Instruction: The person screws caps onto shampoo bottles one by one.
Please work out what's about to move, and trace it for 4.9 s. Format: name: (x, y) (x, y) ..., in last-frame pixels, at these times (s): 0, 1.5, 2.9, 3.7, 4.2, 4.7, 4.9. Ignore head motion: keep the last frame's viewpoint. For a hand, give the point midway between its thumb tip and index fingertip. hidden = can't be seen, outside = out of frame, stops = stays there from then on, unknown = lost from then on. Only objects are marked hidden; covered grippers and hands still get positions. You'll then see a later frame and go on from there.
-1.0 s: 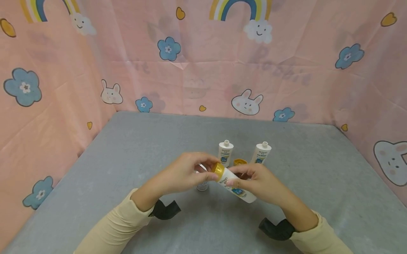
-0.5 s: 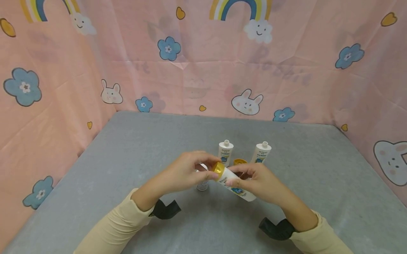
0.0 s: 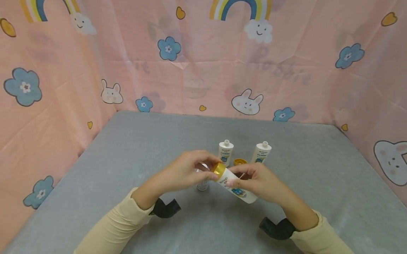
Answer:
white shampoo bottle: (237, 186) (236, 192) (190, 142) (188, 153) (189, 152) stops
yellow bottle cap: (219, 170) (220, 173) (186, 127) (186, 138) stops
left hand: (226, 172) (226, 174) (192, 130) (193, 139) (212, 148) (216, 157) (216, 157)
right hand: (230, 179) (232, 182) (195, 132) (196, 140) (226, 129) (240, 142) (238, 145)

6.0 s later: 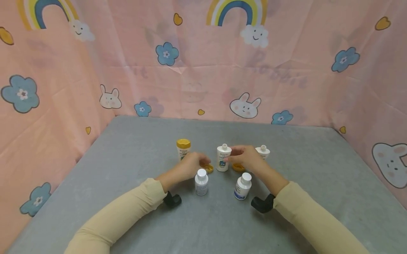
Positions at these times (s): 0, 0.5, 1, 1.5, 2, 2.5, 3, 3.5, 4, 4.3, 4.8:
white shampoo bottle: (223, 158) (228, 148) (237, 141) (237, 155) (239, 163) (236, 173) (235, 175) (234, 177) (234, 180) (236, 179) (235, 177)
yellow bottle cap: (208, 169) (207, 155) (208, 146) (207, 147) (209, 146) (211, 151) (215, 159) (215, 163) (215, 165) (215, 163) (215, 162)
left hand: (214, 167) (215, 155) (216, 147) (216, 147) (215, 147) (216, 151) (219, 157) (220, 163) (220, 165) (221, 161) (221, 160)
right hand: (229, 154) (235, 146) (242, 140) (238, 149) (237, 154) (232, 166) stops

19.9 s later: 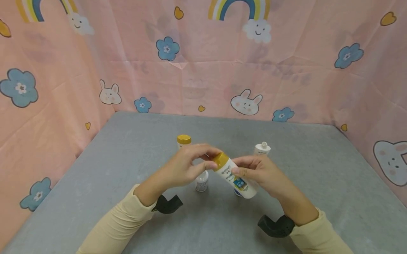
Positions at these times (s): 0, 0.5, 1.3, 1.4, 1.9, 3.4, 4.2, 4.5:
white shampoo bottle: (236, 179) (234, 152) (217, 155) stops
yellow bottle cap: (220, 161) (221, 135) (218, 141) stops
yellow bottle cap: hidden hidden (240, 164) (240, 164) (240, 164) (240, 164) (243, 165) (240, 155)
left hand: (225, 161) (228, 139) (223, 143) (223, 144) (228, 142) (247, 161) (248, 165) (246, 156)
right hand: (234, 166) (234, 144) (225, 148) (225, 149) (237, 144) (262, 153) (263, 152) (268, 142)

